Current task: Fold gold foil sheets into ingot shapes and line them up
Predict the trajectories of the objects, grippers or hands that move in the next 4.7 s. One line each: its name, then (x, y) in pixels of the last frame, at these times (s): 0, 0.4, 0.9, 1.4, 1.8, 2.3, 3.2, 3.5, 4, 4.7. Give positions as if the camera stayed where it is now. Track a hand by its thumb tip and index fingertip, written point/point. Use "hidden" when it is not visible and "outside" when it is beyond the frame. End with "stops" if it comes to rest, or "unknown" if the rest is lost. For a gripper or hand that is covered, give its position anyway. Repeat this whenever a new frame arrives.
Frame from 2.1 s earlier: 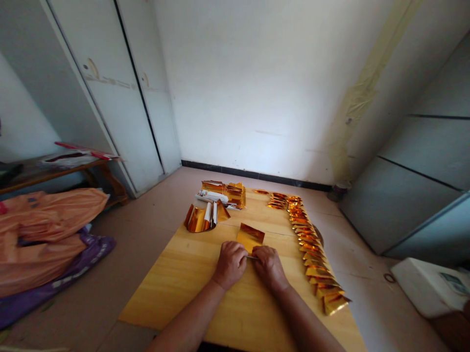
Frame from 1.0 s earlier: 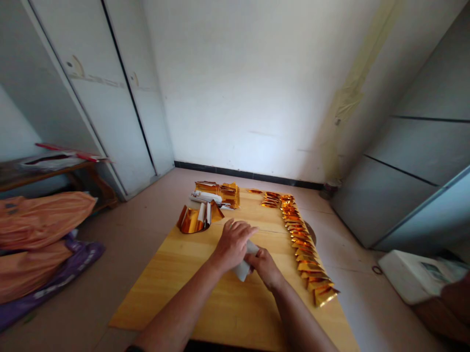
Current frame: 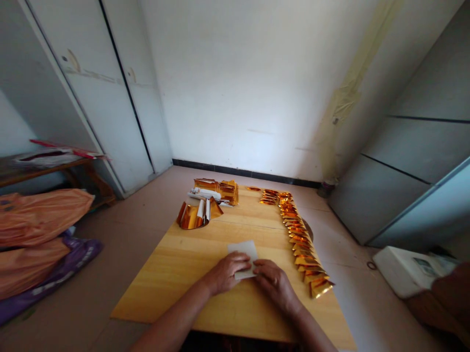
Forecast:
left hand: (244, 276)/(254, 269) (232, 257)/(232, 260) (232, 256)/(233, 237) (232, 255)/(230, 230) (234, 255)/(233, 234) (236, 253)/(239, 241) (240, 254)/(242, 254) (241, 255)/(244, 253) (238, 254)/(245, 243) (240, 250)/(246, 244)
right hand: (260, 277)/(253, 272) (248, 258)/(245, 262) (248, 246)/(248, 251) (251, 244)/(249, 249) (252, 243)/(250, 247) (253, 243)/(252, 245) (257, 248)/(256, 249) (264, 250)/(261, 246) (262, 250)/(258, 246) (257, 251)/(254, 250)

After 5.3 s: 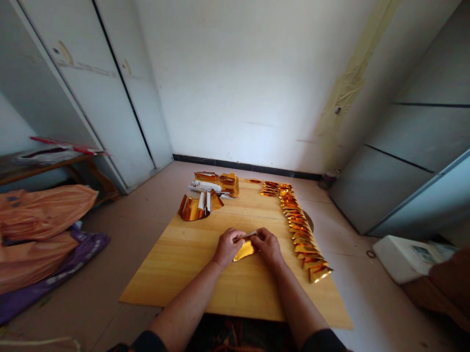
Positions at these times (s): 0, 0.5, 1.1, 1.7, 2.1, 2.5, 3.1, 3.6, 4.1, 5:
gold foil sheet with white back: (246, 246) (248, 244) (246, 244) (246, 244) (245, 243) (245, 243) (244, 243) (245, 242) (247, 243) (243, 236)
left hand: (241, 240)/(246, 237) (243, 237)/(243, 239) (242, 239)/(239, 241) (239, 237)/(240, 240) (237, 237)/(241, 234) (242, 252)/(245, 256) (234, 261)/(242, 260) (233, 261)/(242, 260) (239, 254)/(243, 249) (236, 234)/(237, 229)
right hand: (254, 237)/(254, 237) (258, 236)/(259, 239) (256, 236)/(258, 239) (254, 237)/(253, 241) (253, 237)/(254, 238) (253, 238)/(253, 239) (251, 243)/(251, 230) (255, 249)/(254, 234) (257, 251)/(252, 242) (254, 231)/(254, 233)

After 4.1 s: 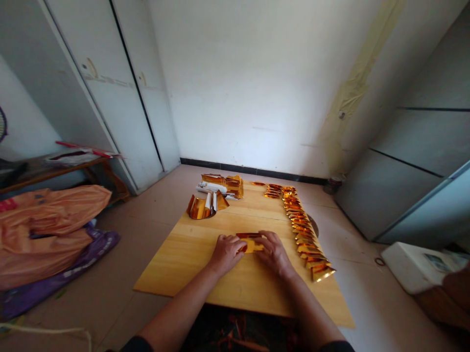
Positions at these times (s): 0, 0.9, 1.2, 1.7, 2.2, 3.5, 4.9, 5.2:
left hand: (242, 253)/(247, 248) (240, 234)/(241, 229) (239, 233)/(241, 227) (239, 234)/(243, 231) (241, 235)/(241, 238) (236, 239)/(241, 232) (241, 240)/(241, 244) (241, 237)/(239, 241)
right hand: (260, 250)/(255, 241) (257, 232)/(257, 234) (255, 234)/(256, 234) (256, 233)/(258, 234) (257, 232)/(258, 232) (263, 235)/(258, 230) (261, 240)/(260, 243) (261, 237)/(262, 241)

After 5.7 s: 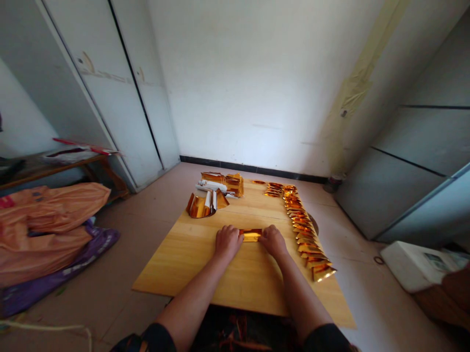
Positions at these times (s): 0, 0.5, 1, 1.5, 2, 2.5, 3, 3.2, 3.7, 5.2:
left hand: (241, 235)/(238, 237) (244, 237)/(244, 239) (239, 248)/(244, 246) (238, 249)/(245, 246) (238, 251)/(245, 247) (238, 251)/(245, 247) (241, 243)/(243, 244) (240, 242)/(245, 238) (242, 245)/(241, 248) (237, 249)/(244, 245)
right hand: (262, 237)/(262, 238) (260, 235)/(257, 236) (250, 240)/(256, 237) (263, 238)/(259, 237) (255, 236)/(259, 233) (263, 232)/(263, 233) (262, 239)/(261, 236) (263, 241)/(261, 240) (261, 244)/(260, 244) (263, 250)/(258, 249)

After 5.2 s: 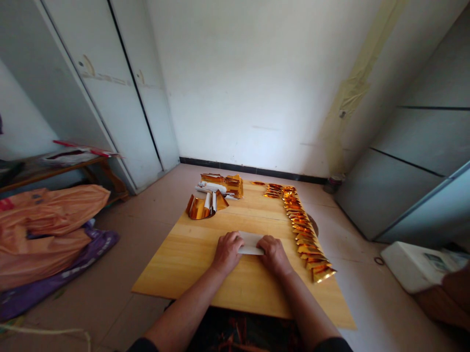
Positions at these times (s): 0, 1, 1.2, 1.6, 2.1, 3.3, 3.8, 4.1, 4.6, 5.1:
left hand: (237, 250)/(244, 247) (242, 248)/(242, 254) (242, 248)/(242, 254) (242, 248)/(241, 253) (245, 246)/(250, 242) (244, 253)/(248, 246) (244, 258)/(248, 250) (242, 256)/(248, 250) (242, 265)/(246, 264) (243, 265)/(249, 258)
right hand: (263, 251)/(258, 250) (257, 246)/(255, 229) (258, 241)/(253, 232) (254, 243)/(251, 245) (253, 246)/(251, 246) (259, 250)/(255, 252) (258, 265)/(255, 255) (257, 261)/(254, 254) (257, 259)/(253, 255) (261, 261)/(257, 256)

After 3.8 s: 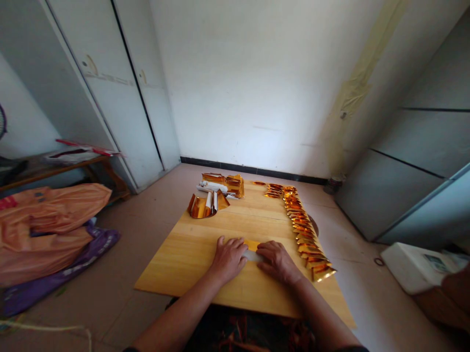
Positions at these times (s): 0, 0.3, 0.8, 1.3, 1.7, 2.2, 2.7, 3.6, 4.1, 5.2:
gold foil sheet with white back: (251, 250) (250, 249) (249, 249) (251, 249) (250, 247) (250, 247) (250, 247) (248, 244) (248, 245) (246, 241)
left hand: (245, 257)/(249, 249) (243, 255)/(249, 249) (243, 264)/(247, 263) (244, 264)/(250, 257) (246, 259)/(249, 256) (249, 260)/(250, 253) (247, 254)/(247, 256) (244, 258)/(253, 251) (246, 259)/(251, 256) (242, 247)/(242, 249)
right hand: (259, 264)/(256, 254) (258, 260)/(255, 254) (258, 258)/(254, 255) (262, 260)/(258, 255) (259, 255)/(257, 257) (259, 259)/(256, 254) (259, 258)/(256, 253) (258, 247)/(259, 251) (259, 249)/(259, 250) (251, 258)/(247, 260)

